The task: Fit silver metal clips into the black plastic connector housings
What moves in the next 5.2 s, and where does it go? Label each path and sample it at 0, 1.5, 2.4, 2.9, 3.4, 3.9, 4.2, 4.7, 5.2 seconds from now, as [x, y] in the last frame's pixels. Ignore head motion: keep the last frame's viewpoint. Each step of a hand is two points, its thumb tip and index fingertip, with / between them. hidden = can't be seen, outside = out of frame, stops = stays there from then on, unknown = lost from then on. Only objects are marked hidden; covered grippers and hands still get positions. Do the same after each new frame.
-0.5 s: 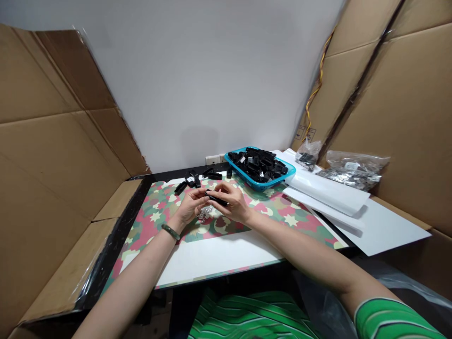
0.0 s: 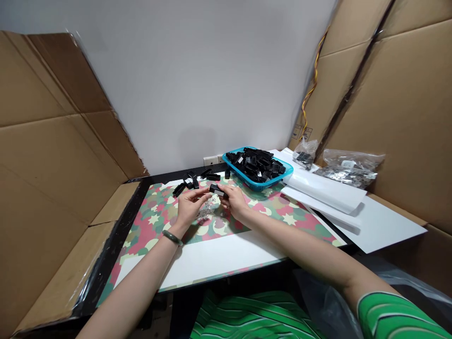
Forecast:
black plastic connector housing: [217, 190] [216, 197] [244, 160] hidden hidden hidden hidden hidden hidden
black plastic connector housing: hidden hidden hidden [190, 185] [200, 190] [203, 192] [200, 196] stops
small silver metal clip: hidden hidden hidden hidden hidden hidden hidden [222, 209] [214, 200]
left hand: [212, 195]/[209, 189] [204, 187]/[206, 191] [194, 195]/[194, 194] [187, 192]/[190, 192] [199, 194]/[196, 184] [211, 194]/[208, 190] [208, 194]/[207, 193] [205, 196]/[205, 196] [205, 188]/[203, 190]
right hand: [216, 183]/[218, 191] [214, 190]/[210, 195] [242, 160]/[240, 158] [196, 189]/[200, 187] [208, 187]/[208, 191] [215, 200]/[215, 201] [224, 215]/[221, 215] [225, 208]/[221, 211] [215, 201]/[216, 202]

